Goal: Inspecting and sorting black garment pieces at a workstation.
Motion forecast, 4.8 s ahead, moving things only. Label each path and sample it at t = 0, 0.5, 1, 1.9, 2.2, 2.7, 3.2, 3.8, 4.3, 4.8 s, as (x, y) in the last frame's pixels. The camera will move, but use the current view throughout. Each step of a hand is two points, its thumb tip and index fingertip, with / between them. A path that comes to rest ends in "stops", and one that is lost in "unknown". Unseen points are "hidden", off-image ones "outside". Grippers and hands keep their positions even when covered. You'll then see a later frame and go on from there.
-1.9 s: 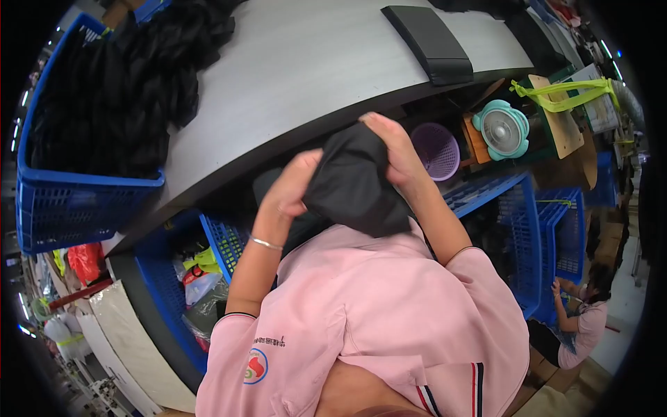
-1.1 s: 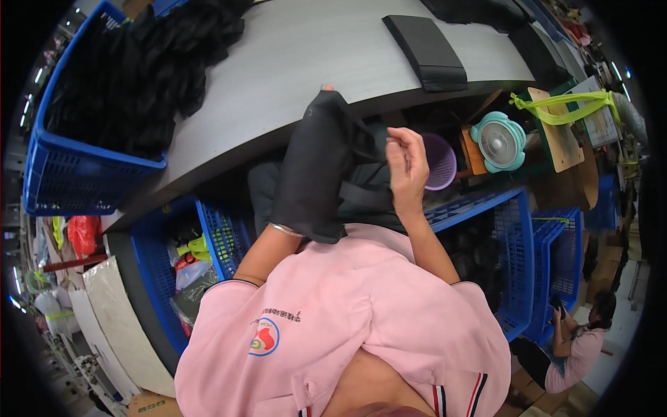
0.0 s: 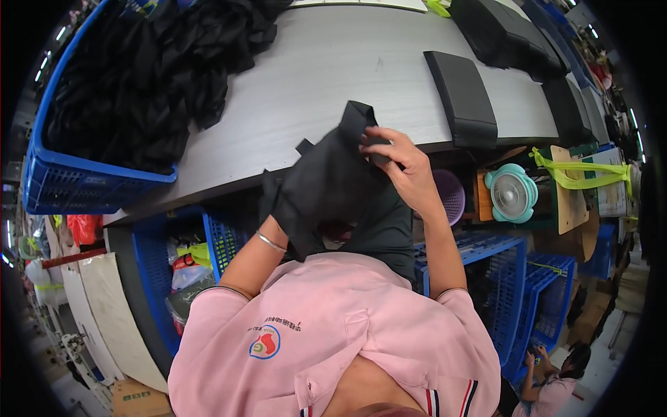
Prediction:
black fabric pouch with strap: (328, 179) (350, 116) (349, 113) (361, 98) (361, 101) (359, 94) (359, 100) stops
flat black insert panel: (464, 97) (464, 97) (464, 97) (464, 97) (464, 97) (464, 97) (464, 97) (463, 96) (395, 146) (348, 181)
left hand: (358, 173)/(363, 142) (338, 151)/(339, 138) (327, 144)/(322, 121) (322, 119)/(321, 101) (312, 126)/(320, 105) (359, 112)/(354, 109) (356, 99)/(349, 94) (386, 166)/(391, 148) (385, 162)/(412, 165) (354, 184)/(369, 177)
right hand: (374, 163)/(376, 147) (401, 91)/(400, 86) (361, 165)/(366, 149) (407, 131)/(414, 115) (406, 144)/(419, 123) (366, 147)/(363, 138) (451, 111)/(465, 102) (460, 103)/(463, 103) (400, 210)/(402, 205) (388, 236)/(386, 236)

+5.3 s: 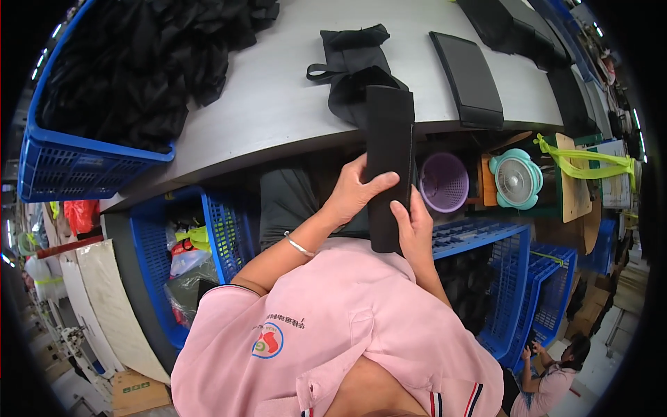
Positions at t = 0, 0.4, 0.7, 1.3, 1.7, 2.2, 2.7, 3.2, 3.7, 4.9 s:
black fabric pouch with strap: (356, 68) (368, 62) (396, 77) (396, 98) (401, 110) (391, 113) (390, 90) (377, 91) (382, 91) (368, 168)
flat black insert panel: (390, 167) (388, 158) (395, 137) (392, 173) (392, 177) (385, 175) hidden hidden hidden hidden
left hand: (394, 177)/(395, 165) (341, 102)/(350, 87) (382, 138)/(401, 131) (372, 163)/(361, 112) (372, 170)/(391, 130) (375, 173)/(379, 138) (339, 150)/(342, 129) (353, 159)/(358, 161) (366, 171)/(371, 172) (348, 165)/(355, 155)
right hand: (395, 202)/(404, 180) (398, 185)/(404, 163) (395, 144)/(395, 132) (408, 125)/(399, 112) (415, 134)/(403, 122) (409, 132)/(394, 122) (380, 127)/(379, 116) (353, 147)/(351, 126) (356, 137)/(358, 129) (398, 166)/(396, 171)

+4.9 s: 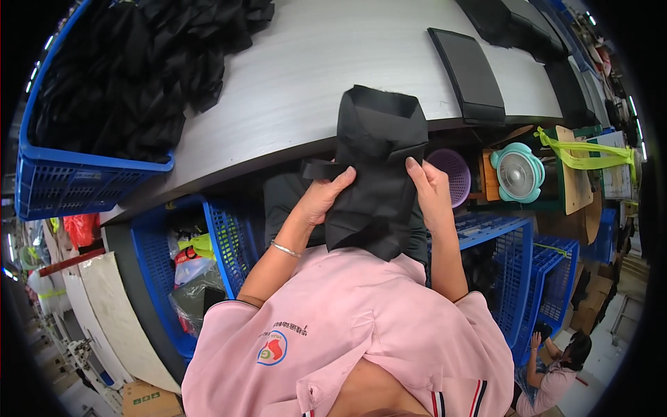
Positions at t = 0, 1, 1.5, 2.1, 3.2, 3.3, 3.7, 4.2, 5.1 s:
black fabric pouch with strap: (375, 172) (387, 177) (442, 219) hidden hidden hidden (464, 254) (467, 246) (435, 203)
left hand: (354, 169)/(360, 158) (351, 170)/(355, 164) (385, 192)/(383, 176) (348, 200)/(349, 192) (249, 113)/(242, 99) (245, 113)/(237, 99) (231, 112)/(224, 100) (230, 107)/(221, 96) (400, 205)/(403, 200)
right hand: (405, 168)/(402, 173) (407, 180)/(426, 162) (451, 237)/(465, 228) (467, 356)/(472, 361) (448, 259)/(450, 255) (448, 259)/(451, 256) (444, 252)/(447, 249) (468, 246)/(468, 246) (435, 232)/(444, 218)

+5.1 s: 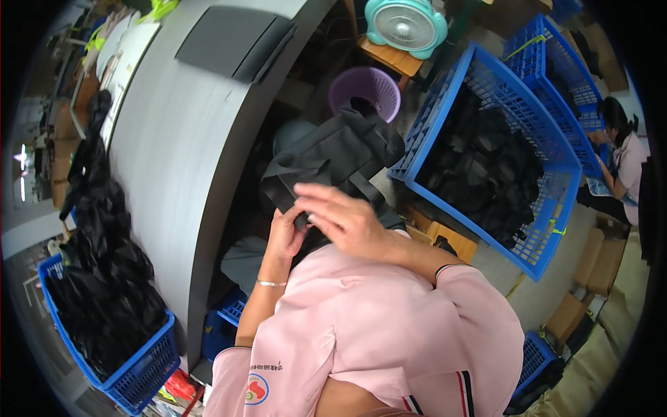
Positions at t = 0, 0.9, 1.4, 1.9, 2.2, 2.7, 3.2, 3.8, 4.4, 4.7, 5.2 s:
black fabric pouch with strap: (333, 158) (329, 185) (346, 174) (342, 164) (341, 162) (344, 158) (339, 163) (340, 165) (343, 167) (340, 168) (346, 168)
left hand: (300, 202)/(302, 192) (306, 205)/(306, 200) (314, 194)/(311, 187) (313, 192)/(309, 187) (312, 194)/(309, 190) (310, 193)/(306, 190) (311, 192)/(312, 186) stops
right hand: (317, 217)/(303, 203) (372, 152)/(372, 142) (375, 163)/(372, 148) (417, 139)/(412, 132) (407, 145)/(402, 136) (381, 138)/(373, 121) (373, 147)/(366, 138) (377, 152)/(368, 138) (379, 160)/(368, 138) (374, 164)/(364, 144) unknown

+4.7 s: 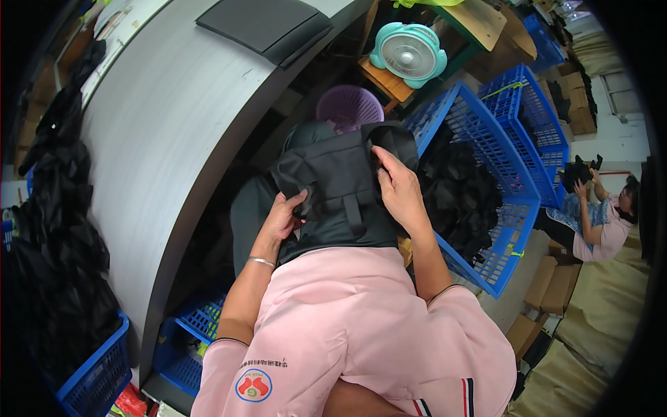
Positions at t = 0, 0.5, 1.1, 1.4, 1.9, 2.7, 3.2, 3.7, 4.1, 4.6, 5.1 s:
black fabric pouch with strap: (342, 172) (342, 174) (344, 172) (336, 157) (347, 173) (346, 168) (346, 169) (318, 145) (275, 134) (306, 144) (344, 179)
left hand: (305, 190)/(303, 189) (306, 192)/(308, 190) (305, 192)/(305, 188) (297, 193)/(295, 185) (303, 195)/(304, 185) (301, 194)/(300, 185) (301, 194)/(301, 184) (285, 190)/(303, 189) (291, 192)/(302, 186) (299, 195)/(315, 189) (303, 196)/(303, 191)

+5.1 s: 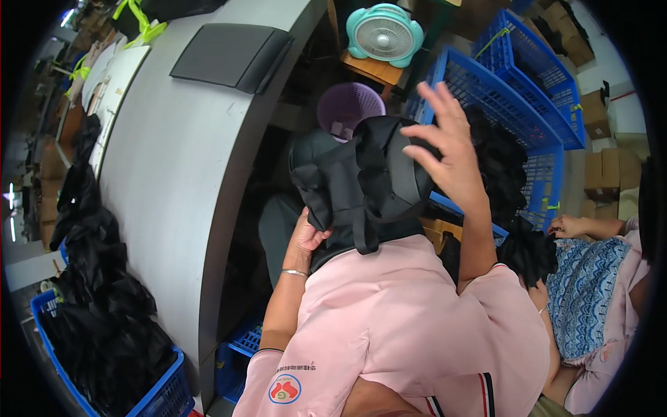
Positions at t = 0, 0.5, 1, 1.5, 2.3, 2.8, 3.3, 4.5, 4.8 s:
black fabric pouch with strap: (356, 177) (365, 183) (367, 183) (372, 184) (368, 180) (363, 178) (368, 173) (358, 181) (363, 165)
left hand: (321, 203)/(321, 199) (325, 204)/(325, 200) (328, 202)/(330, 201) (331, 202)/(335, 203) (329, 200)/(333, 201) (326, 198)/(331, 199) (327, 196)/(331, 196) (319, 197)/(316, 194) (328, 191)/(326, 189)
right hand: (413, 151)/(411, 130) (411, 179)/(406, 154) (428, 146)/(427, 137) (421, 153)/(420, 140) (418, 153)/(417, 140) (424, 133)/(423, 128) (423, 135)/(422, 130) (408, 149)/(408, 143) (413, 152)/(409, 146)

